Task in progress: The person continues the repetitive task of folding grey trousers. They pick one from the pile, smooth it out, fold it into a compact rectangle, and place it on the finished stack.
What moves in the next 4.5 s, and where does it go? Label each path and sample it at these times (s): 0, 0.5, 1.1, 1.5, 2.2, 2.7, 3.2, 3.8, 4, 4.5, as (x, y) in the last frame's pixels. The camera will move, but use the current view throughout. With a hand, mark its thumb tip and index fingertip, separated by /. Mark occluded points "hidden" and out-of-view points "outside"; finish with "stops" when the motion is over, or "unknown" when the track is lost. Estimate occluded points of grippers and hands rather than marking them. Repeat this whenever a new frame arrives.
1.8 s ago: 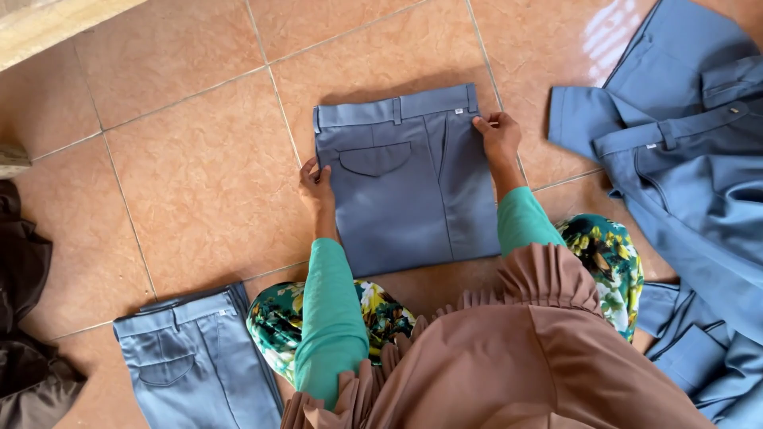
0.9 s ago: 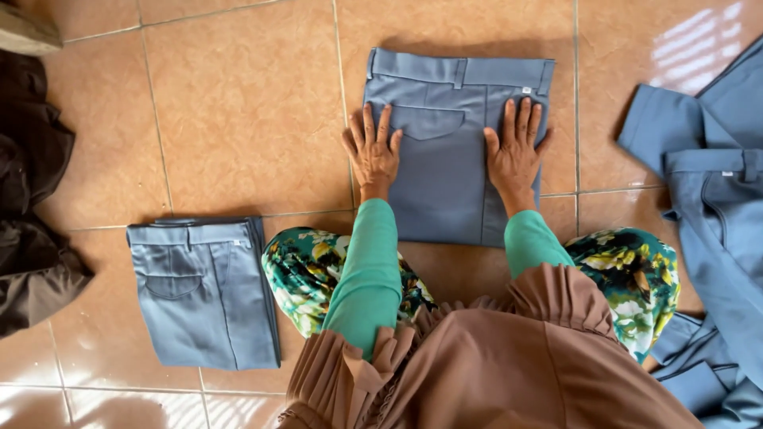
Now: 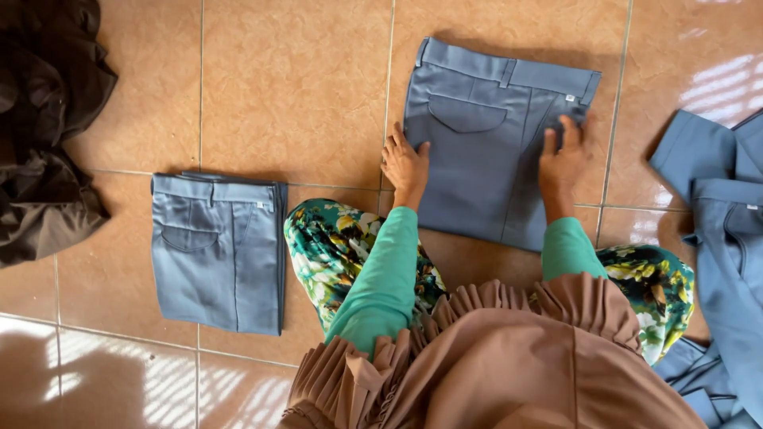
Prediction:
grey-blue trousers: (495, 145) (485, 148) (294, 147) (194, 245) (205, 246) (214, 250) stops
grey-blue trousers: (733, 262) (733, 262) (733, 262) (733, 262) (733, 262) (733, 262) (733, 262) (733, 262) (733, 262) (762, 277)
left hand: (428, 145)/(394, 124) (432, 140)/(413, 143) (255, 123)/(226, 114) (161, 241)/(131, 233) (167, 257)/(124, 244) (237, 229)/(215, 224) (303, 161)/(283, 149) (459, 158)/(444, 136) (574, 192)/(564, 165) (705, 240)/(699, 209)
right hand: (549, 131)/(562, 115) (543, 142)/(562, 139) (350, 122)/(365, 103) (246, 223)/(273, 200) (267, 245)/(286, 220) (234, 225)/(220, 196) (322, 173)/(331, 141) (479, 165)/(508, 139) (585, 190)/(613, 176) (751, 281)/outside

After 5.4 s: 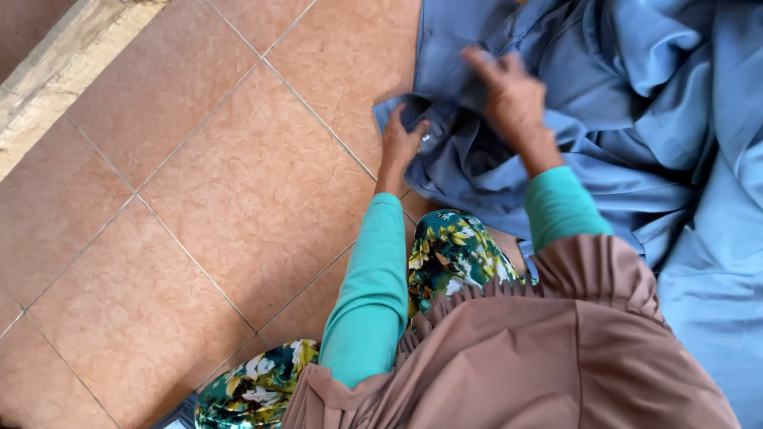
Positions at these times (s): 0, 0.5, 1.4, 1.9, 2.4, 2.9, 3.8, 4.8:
grey-blue trousers: (489, 161) (478, 159) (461, 145) (304, 194) (281, 235) (277, 247) (239, 287) (207, 317)
left hand: (427, 121)/(402, 103) (343, 114)/(340, 108) (340, 90)/(346, 101) (169, 253)/(189, 237) (216, 295)/(245, 300) (246, 266)/(270, 257) (181, 346)/(202, 340) (190, 312)/(218, 306)
right hand: (495, 84)/(469, 52) (413, 132)/(420, 107) (504, 157)/(532, 153) (329, 211)/(331, 213) (301, 255)/(304, 257) (334, 258)/(328, 246) (309, 288)/(312, 284) (315, 254)/(320, 264)

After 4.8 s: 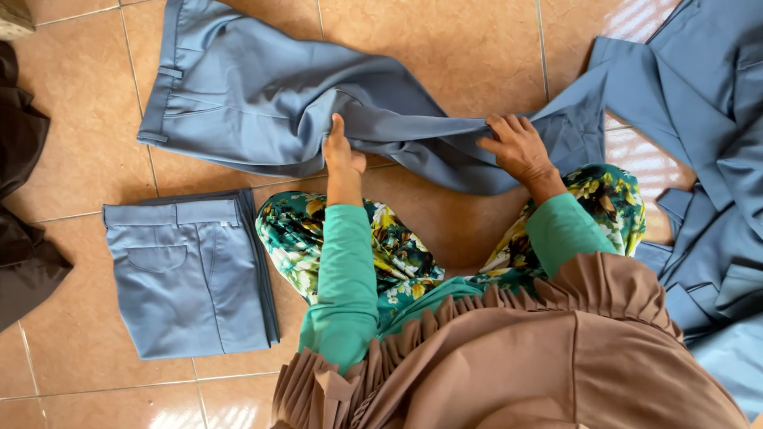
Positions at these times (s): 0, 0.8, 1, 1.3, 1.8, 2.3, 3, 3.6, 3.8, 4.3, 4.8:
grey-blue trousers: (376, 117) (353, 109) (352, 99) (361, 64) (343, 107) (345, 103) (343, 97) (335, 108) (334, 114) (336, 112) (340, 115)
left hand: (334, 108)/(337, 127) (308, 106)/(318, 122) (292, 78)/(310, 86) (229, 101)/(249, 90) (278, 153)/(252, 181) (450, 191)/(457, 192) (356, 124)/(344, 113) (280, 151)/(286, 160) (289, 168)/(294, 182) (298, 166)/(303, 177) (326, 182)/(313, 181)
right hand: (494, 128)/(487, 142) (552, 135)/(545, 115) (561, 104)/(553, 93) (528, 95)/(520, 97) (528, 135)/(530, 111) (504, 123)/(526, 109) (515, 95)/(514, 63) (496, 120)/(509, 92) (495, 124)/(512, 93) (494, 126)/(524, 106) (504, 128)/(525, 118)

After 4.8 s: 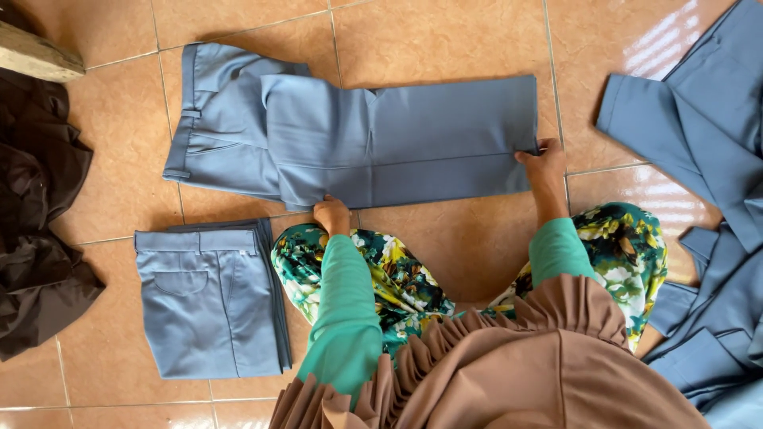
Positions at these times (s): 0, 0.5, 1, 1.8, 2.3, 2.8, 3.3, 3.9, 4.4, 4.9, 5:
grey-blue trousers: (355, 141) (357, 147) (357, 147) (357, 147) (357, 147) (357, 147) (370, 148) (467, 137) (463, 143) (411, 143) (412, 141)
left hand: (340, 203)/(328, 202) (420, 166)/(415, 170) (370, 112)/(359, 89) (429, 153)/(414, 129) (398, 165)/(370, 150) (411, 168)/(392, 148) (434, 189)/(413, 172) (530, 212)/(545, 198) (425, 209)/(434, 208) (432, 209)/(430, 206) (439, 180)/(436, 173)
right hand: (516, 154)/(537, 144) (492, 126)/(504, 105) (504, 99)/(519, 74) (493, 140)/(504, 112) (504, 145)/(517, 120) (529, 141)/(555, 116) (566, 124)/(584, 105) (598, 80)/(619, 38) (572, 87)/(591, 48) (470, 151)/(476, 133) (507, 153)/(521, 132)

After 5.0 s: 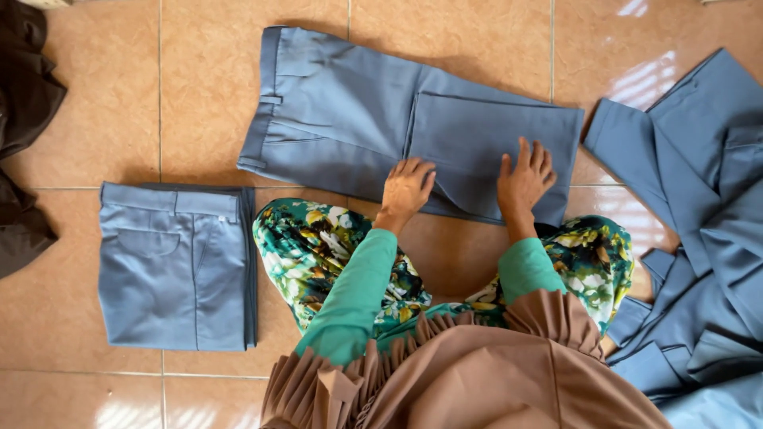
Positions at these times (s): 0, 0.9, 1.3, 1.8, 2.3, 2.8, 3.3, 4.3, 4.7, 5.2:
grey-blue trousers: (412, 133) (370, 138) (370, 138) (370, 138) (370, 138) (395, 144) (471, 147) (445, 138) (444, 144) (441, 138)
left hand: (434, 175)/(433, 168) (429, 160)/(426, 134) (424, 152)/(412, 126) (411, 123)/(399, 99) (395, 156)/(386, 134) (405, 176)/(390, 154) (478, 242)/(480, 211) (412, 172)/(404, 171) (368, 175)/(361, 158) (430, 165)/(424, 142)
right hand: (502, 159)/(518, 140) (433, 158)/(440, 135) (499, 151)/(516, 129) (489, 122)/(508, 101) (493, 152)/(505, 130) (544, 154)/(555, 127) (573, 111)/(587, 82) (472, 173)/(477, 145) (450, 182)/(453, 155) (453, 173)/(458, 149)

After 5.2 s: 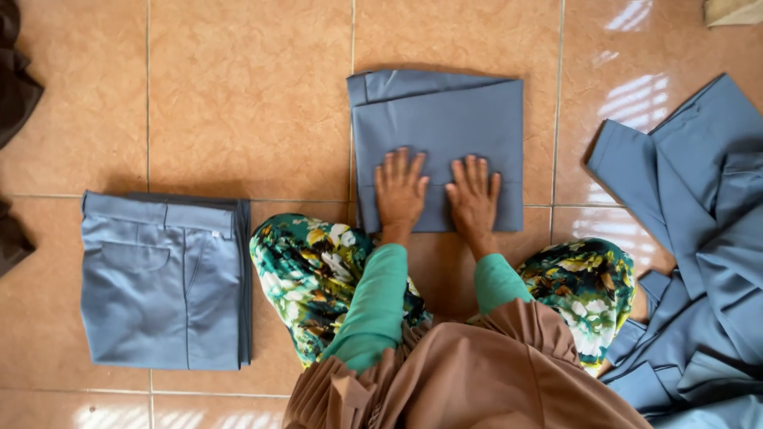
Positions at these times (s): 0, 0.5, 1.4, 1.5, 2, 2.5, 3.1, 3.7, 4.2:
grey-blue trousers: (439, 153) (439, 153) (440, 141) (439, 141) (421, 169) (431, 158) (442, 142) (446, 152) (446, 152)
left hand: (427, 177)/(421, 153) (441, 144)/(441, 117) (376, 171)/(346, 158) (378, 170)/(346, 162) (379, 202)/(381, 196) (457, 151)/(414, 115) (380, 174)/(360, 173) (448, 205)/(449, 179) (415, 154)/(400, 128)
right hand: (449, 185)/(455, 161) (446, 133)/(449, 110) (478, 152)/(491, 129) (459, 188)/(478, 157) (475, 233)/(461, 193) (476, 206)/(476, 188) (488, 200)/(506, 179) (455, 194)/(465, 170) (485, 164)/(509, 140)

